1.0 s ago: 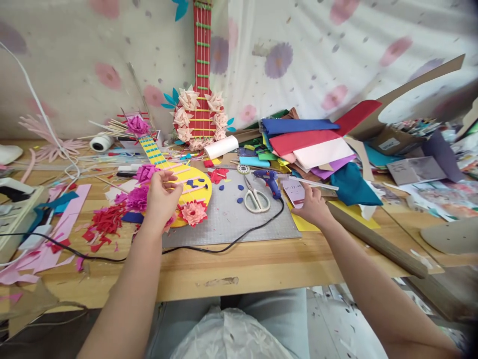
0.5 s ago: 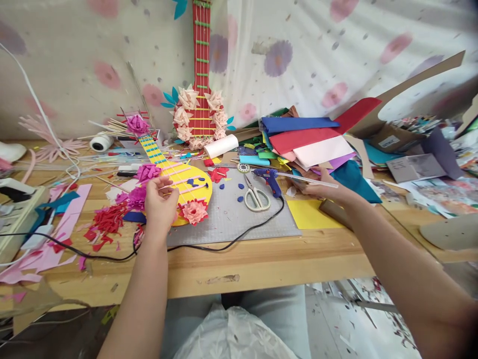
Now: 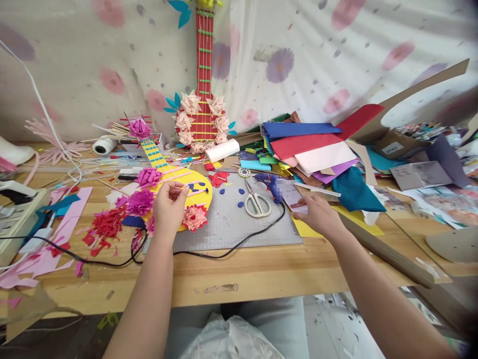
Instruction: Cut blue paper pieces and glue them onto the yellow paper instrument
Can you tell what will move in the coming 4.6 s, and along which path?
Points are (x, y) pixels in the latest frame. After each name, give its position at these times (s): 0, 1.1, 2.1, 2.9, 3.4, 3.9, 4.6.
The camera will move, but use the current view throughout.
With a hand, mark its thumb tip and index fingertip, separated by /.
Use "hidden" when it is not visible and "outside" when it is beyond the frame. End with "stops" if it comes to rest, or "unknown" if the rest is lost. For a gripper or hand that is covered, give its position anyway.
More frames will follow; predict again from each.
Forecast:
small blue paper petal: (240, 204) (240, 204) (240, 204) (240, 204) (240, 204) (236, 199) (234, 197)
left hand: (189, 187)/(183, 187) (177, 188)/(174, 183) (189, 182)/(188, 176) (200, 181)/(198, 176) (236, 214)/(243, 192) (229, 211)/(227, 186) (231, 206)/(227, 186)
right hand: (291, 211)/(296, 204) (227, 194)/(220, 188) (225, 195)/(221, 185) (244, 184)/(246, 181) (246, 193)/(243, 191) (239, 202)/(234, 194) (239, 199)/(234, 193)

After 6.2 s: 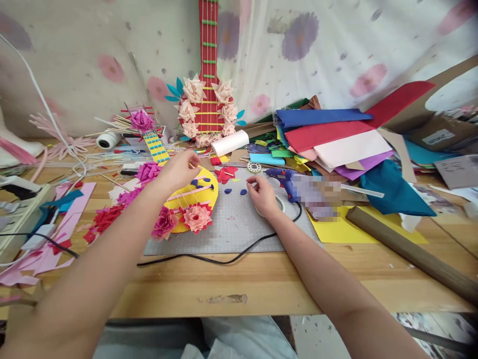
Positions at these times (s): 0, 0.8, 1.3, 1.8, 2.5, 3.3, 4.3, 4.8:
left hand: (200, 169)/(199, 163) (197, 181)/(198, 182) (217, 189)/(216, 188) (223, 188)/(213, 183) (218, 190)/(207, 182) (216, 190)/(205, 178) (217, 184)/(206, 177) (218, 184)/(206, 177)
right hand: (250, 185)/(247, 183) (250, 184)/(248, 182) (217, 184)/(223, 173) (217, 184)/(225, 175) (216, 188)/(224, 178) stops

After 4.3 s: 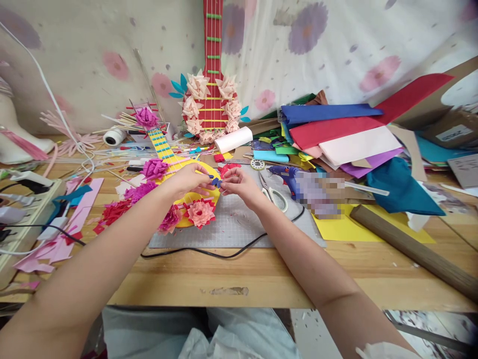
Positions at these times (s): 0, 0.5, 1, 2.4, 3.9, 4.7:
blue hot glue gun: (288, 176) (288, 176) (288, 176) (288, 176) (272, 186) (273, 185)
small blue paper petal: (216, 182) (218, 183) hidden (239, 183) stops
left hand: (220, 180)/(209, 173) (221, 181)/(210, 173) (200, 180)/(199, 171) (241, 183)/(237, 186) (236, 184)/(234, 186) (236, 185)/(235, 187)
right hand: (219, 185)/(226, 177) (219, 185)/(227, 177) (229, 177)/(237, 170) (285, 192)/(299, 197) (263, 192)/(265, 193) (263, 191)/(267, 195)

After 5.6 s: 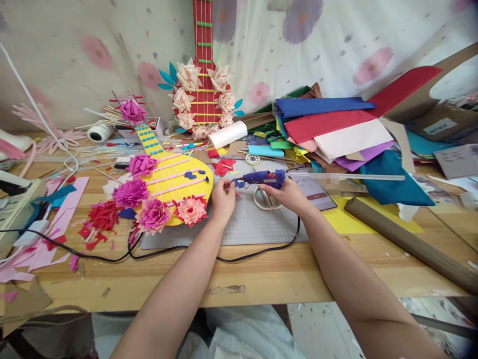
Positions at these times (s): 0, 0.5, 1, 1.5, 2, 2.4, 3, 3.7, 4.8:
blue hot glue gun: (269, 178) (272, 179) (270, 180) (287, 171) (276, 161) (277, 154) (265, 170) stops
white-handled scissors: (265, 196) (265, 196) (265, 196) (265, 196) (260, 176) (258, 165) (241, 158) stops
small blue paper petal: (235, 182) (235, 181) (233, 180) (233, 181) (234, 181) (234, 181) (236, 182) hidden (190, 177)
right hand: (258, 186)/(262, 189) (261, 186)/(264, 188) (261, 188)/(268, 193) (285, 165)/(275, 173) (274, 160)/(270, 163) (271, 151)/(267, 153) (259, 175)/(264, 179) (229, 192)/(237, 188) (205, 183)/(207, 187)

